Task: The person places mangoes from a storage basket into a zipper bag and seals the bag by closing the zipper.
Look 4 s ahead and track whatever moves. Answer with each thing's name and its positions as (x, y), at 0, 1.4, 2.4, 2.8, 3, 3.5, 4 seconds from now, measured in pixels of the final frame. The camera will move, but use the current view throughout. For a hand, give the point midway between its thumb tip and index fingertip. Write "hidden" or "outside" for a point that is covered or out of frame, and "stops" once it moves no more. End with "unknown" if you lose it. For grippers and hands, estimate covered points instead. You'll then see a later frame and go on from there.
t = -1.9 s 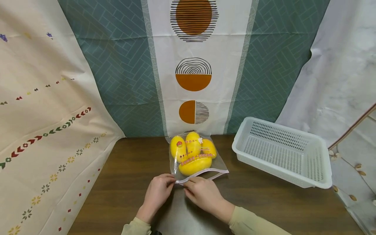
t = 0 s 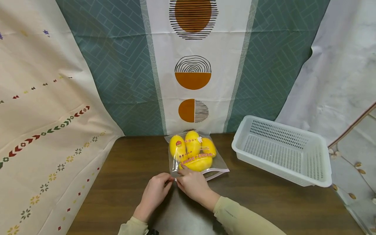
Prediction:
right hand: (176, 181) (182, 180) (187, 178) (191, 177) (194, 177) (201, 177) (214, 177)

